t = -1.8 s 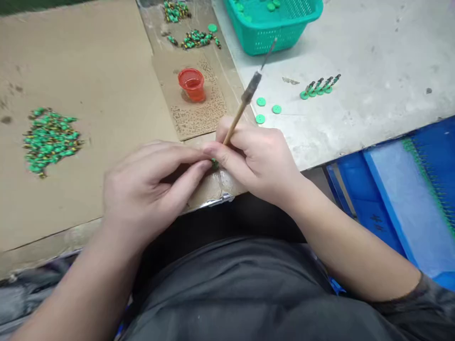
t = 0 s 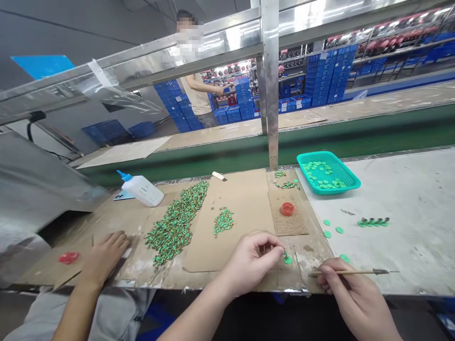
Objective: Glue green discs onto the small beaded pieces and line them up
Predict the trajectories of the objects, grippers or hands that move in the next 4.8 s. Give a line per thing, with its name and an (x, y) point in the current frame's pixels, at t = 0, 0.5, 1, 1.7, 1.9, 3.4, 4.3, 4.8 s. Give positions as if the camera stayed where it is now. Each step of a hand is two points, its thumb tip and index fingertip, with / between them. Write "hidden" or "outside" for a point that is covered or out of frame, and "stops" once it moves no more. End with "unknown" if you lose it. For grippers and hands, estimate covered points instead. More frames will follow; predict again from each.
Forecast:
wooden glue stick with needle tip: (354, 273) (355, 268) (361, 274) (355, 245) (352, 247) (356, 248) (415, 298) outside
beaded piece on green disc: (287, 258) (296, 257) (308, 266) (313, 256) (314, 257) (316, 260) (312, 258) (359, 213)
left hand: (287, 252)/(284, 258) (296, 244)/(287, 252) (310, 251)/(295, 262) (309, 257)/(310, 255) (310, 256)/(309, 258) (311, 259)/(309, 261) (315, 264)/(310, 259) (364, 214)/(358, 214)
right hand: (323, 268)/(318, 280) (317, 256)/(314, 260) (321, 263)/(318, 266) (326, 256)/(323, 259) (321, 256)/(322, 263) (319, 258)/(323, 266) (363, 286)/(364, 295) (411, 288)/(411, 297)

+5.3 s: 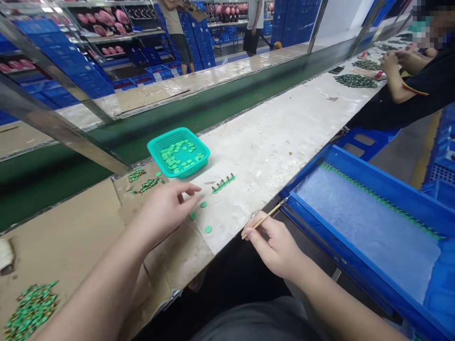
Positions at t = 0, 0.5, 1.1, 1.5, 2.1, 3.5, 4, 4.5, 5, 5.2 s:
wooden glue stick with needle tip: (265, 218) (239, 239) outside hidden outside outside outside outside outside outside
small knife with white handle: (5, 256) (5, 256) (5, 256) (9, 267) outside hidden outside outside outside outside
left hand: (200, 196)/(200, 194) (186, 242)/(187, 248) unknown
right hand: (246, 231)/(245, 238) (224, 262)/(227, 273) outside outside outside unknown

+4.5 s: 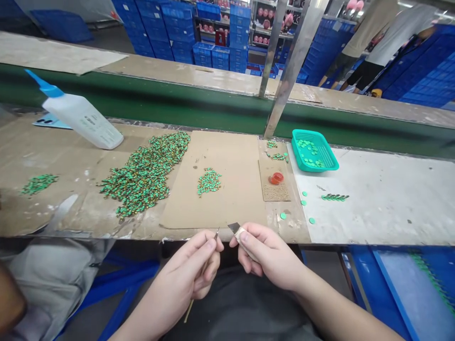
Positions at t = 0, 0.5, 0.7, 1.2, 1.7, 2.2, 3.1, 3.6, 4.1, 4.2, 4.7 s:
wooden glue stick with needle tip: (203, 273) (202, 279) (213, 253) (215, 253) (216, 257) (215, 257) (217, 261) (219, 264) (221, 260) (221, 261) (222, 264)
small knife with white handle: (242, 238) (234, 246) (232, 245) (231, 251) (231, 256) (231, 258) (234, 259) (242, 250) (241, 255) (239, 257) (247, 250)
left hand: (216, 238)/(217, 256) (216, 246)/(217, 266) (216, 247)/(216, 270) (216, 252)/(214, 277) (217, 256)/(211, 286) (217, 256)/(209, 288) (220, 262)/(211, 286) (224, 262)/(214, 288) (223, 258)/(210, 293) (224, 258)/(210, 295) (223, 260)/(216, 292)
right hand: (236, 227)/(229, 249) (234, 245)/(234, 258) (231, 244)/(233, 257) (230, 251)/(233, 265) (229, 255)/(233, 270) (231, 257)/(233, 272) (232, 256)/(233, 268) (240, 250)/(241, 268) (240, 252)/(241, 268) (239, 255)/(239, 269) (242, 250)/(243, 267)

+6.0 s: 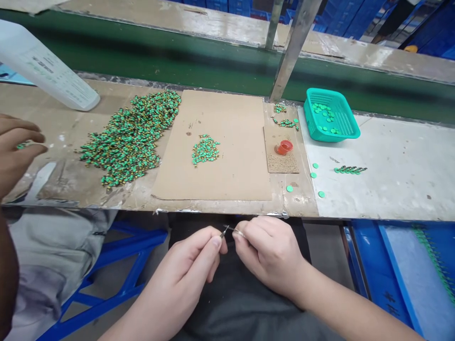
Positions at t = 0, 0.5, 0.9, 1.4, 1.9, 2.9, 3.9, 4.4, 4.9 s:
small knife with white handle: (240, 233) (243, 232) (239, 233) (246, 227) (246, 228) (241, 233) stops
left hand: (221, 235)/(218, 266) (221, 234)/(214, 265) (223, 234)/(210, 265) (226, 233)/(213, 263) (226, 235)/(218, 258) stops

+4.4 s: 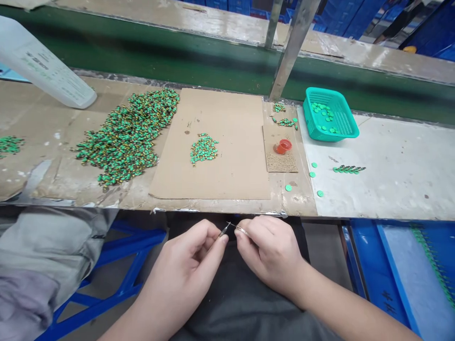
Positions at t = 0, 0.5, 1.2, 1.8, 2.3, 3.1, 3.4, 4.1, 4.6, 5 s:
wooden glue stick with needle tip: (221, 234) (222, 234) (225, 215) (227, 215) (228, 215) (227, 214) (228, 216) stops
small knife with white handle: (242, 230) (240, 233) (244, 212) (241, 214) (240, 216) (240, 213) (245, 214) (245, 217) (245, 217) (247, 221)
left hand: (225, 238)/(218, 257) (225, 238)/(217, 256) (234, 216)/(226, 236) (235, 212)/(224, 242) (234, 213)/(222, 242) (234, 213)/(224, 240) (234, 214)/(226, 239) (236, 216)/(229, 237) (238, 217)/(229, 237) (239, 218)/(230, 236)
right hand: (241, 230)/(242, 247) (238, 231)/(239, 246) (244, 210)/(243, 221) (240, 212)/(239, 223) (240, 212)/(239, 223) (240, 212)/(240, 223) (242, 211)/(242, 223) (242, 213)/(242, 225) stops

